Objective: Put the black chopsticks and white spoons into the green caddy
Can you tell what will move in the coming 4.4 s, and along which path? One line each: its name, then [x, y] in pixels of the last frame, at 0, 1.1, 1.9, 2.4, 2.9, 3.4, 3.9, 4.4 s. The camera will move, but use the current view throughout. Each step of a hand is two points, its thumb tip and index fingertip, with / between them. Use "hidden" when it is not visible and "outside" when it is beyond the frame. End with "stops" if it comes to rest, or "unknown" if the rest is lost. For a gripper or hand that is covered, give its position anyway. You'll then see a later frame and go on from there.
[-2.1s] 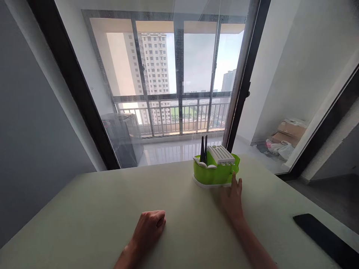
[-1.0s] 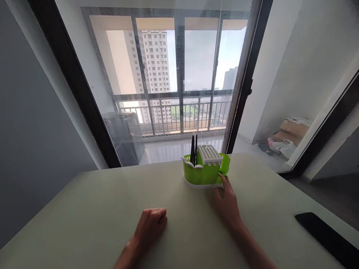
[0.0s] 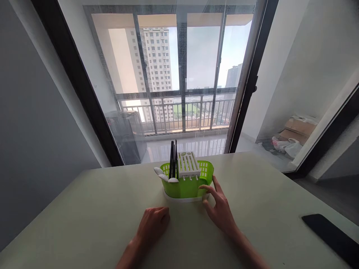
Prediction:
green utensil caddy: [187, 182] [182, 189] stops
bunch of black chopsticks: [173, 162] [173, 162] [180, 166] [177, 163] [118, 148] [75, 268] outside outside
left hand: [163, 215]/[162, 225] [147, 195]/[144, 204] [171, 151]/[169, 153] [169, 148]/[166, 152] [97, 145]/[102, 141] [105, 203]/[105, 207] [112, 227]/[105, 225] [113, 228]/[103, 219]
right hand: [206, 200]/[200, 189] [193, 211]/[190, 214] [187, 218]/[185, 225] [187, 217]/[183, 223] [187, 218]/[184, 225] [186, 220]/[185, 228] stops

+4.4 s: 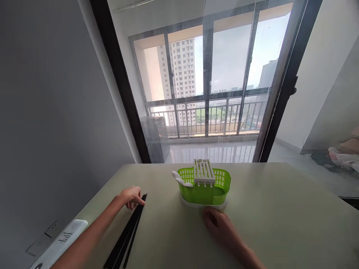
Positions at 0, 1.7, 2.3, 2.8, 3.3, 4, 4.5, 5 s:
three white spoons: [181, 180] [173, 159] [151, 189] [149, 227] [153, 224] [155, 219] stops
left hand: [148, 207]/[141, 199] [163, 142]/[162, 152] [152, 171]/[147, 183] [164, 203]/[147, 206] [167, 203]/[152, 206] [169, 197]/[158, 200] [196, 161]/[193, 158] [209, 179]/[208, 163]

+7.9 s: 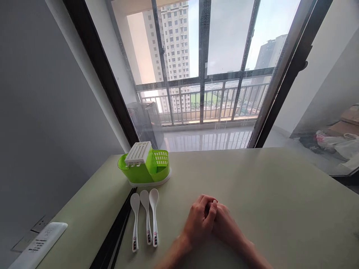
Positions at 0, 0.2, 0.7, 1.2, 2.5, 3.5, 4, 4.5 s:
bunch of black chopsticks: [116, 233] [116, 233] [116, 233] [116, 233] [97, 227] [209, 226] [208, 220] [201, 220]
left hand: [216, 203]/[220, 204] [215, 203]/[220, 204] [215, 203]/[220, 204] [146, 222]/[145, 210] [93, 237]/[96, 235] [209, 233]/[207, 249] [205, 231]/[203, 229] [195, 236]/[194, 225]
right hand: [204, 212]/[204, 221] [204, 212]/[203, 220] [204, 213]/[202, 222] [205, 213]/[199, 215] [205, 213]/[198, 214] [217, 189]/[212, 181] [210, 194]/[206, 191] [217, 190]/[215, 184]

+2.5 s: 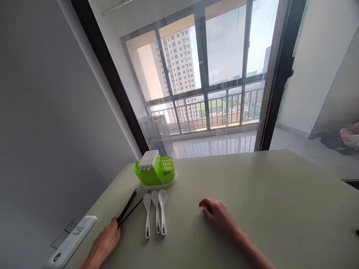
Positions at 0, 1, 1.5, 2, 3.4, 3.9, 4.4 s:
bunch of black chopsticks: [121, 218] [206, 216] [206, 212] [201, 214] [201, 227] stops
three white spoons: [155, 211] [155, 211] [155, 211] [155, 211] [153, 205] [190, 200] [244, 206]
left hand: [118, 225]/[120, 226] [206, 222]/[206, 237] [205, 223]/[205, 222] [197, 227]/[198, 220] [152, 210]/[152, 207] [187, 208]/[190, 202] [237, 223]/[239, 206]
right hand: [206, 208]/[200, 210] [215, 186]/[212, 182] [209, 191]/[207, 190] [216, 189]/[215, 184] [218, 190]/[218, 187] [225, 183]/[223, 182] [237, 192]/[233, 191]

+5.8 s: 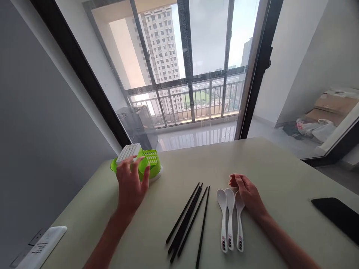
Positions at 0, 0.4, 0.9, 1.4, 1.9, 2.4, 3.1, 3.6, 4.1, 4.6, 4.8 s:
green utensil caddy: [136, 166] [136, 169] [156, 165] [198, 159] [211, 162] stops
pair of black chopsticks: hidden hidden hidden hidden hidden hidden [178, 213] [166, 195] stops
left hand: [148, 166]/[144, 157] [127, 166]/[128, 156] [153, 160]/[152, 152] [203, 155]/[202, 146] [216, 161]/[219, 150] [185, 194]/[185, 199] [185, 207]/[182, 204] [168, 194]/[169, 193] [168, 193]/[167, 194] [166, 193]/[167, 195] [170, 194]/[170, 196]
right hand: [236, 175]/[231, 178] [238, 178]/[233, 180] [234, 177]/[231, 181] [233, 176]/[230, 177] [234, 177]/[231, 167] [233, 179]/[231, 169] [232, 179]/[232, 171] [232, 179]/[232, 171] [236, 178]/[240, 170] [238, 179]/[242, 172] [237, 179]/[240, 173]

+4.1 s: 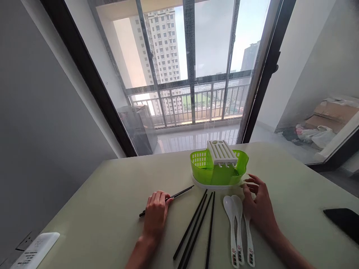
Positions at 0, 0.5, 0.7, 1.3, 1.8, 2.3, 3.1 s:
pair of black chopsticks: [167, 200] [168, 200] [169, 201] [169, 203] [166, 195] [167, 194] [203, 150]
right hand: [245, 184]/[248, 175] [247, 185]/[250, 178] [246, 185]/[248, 179] [251, 185]/[251, 180] [173, 191]/[171, 179] [161, 179]/[170, 187] [200, 135]/[203, 141]

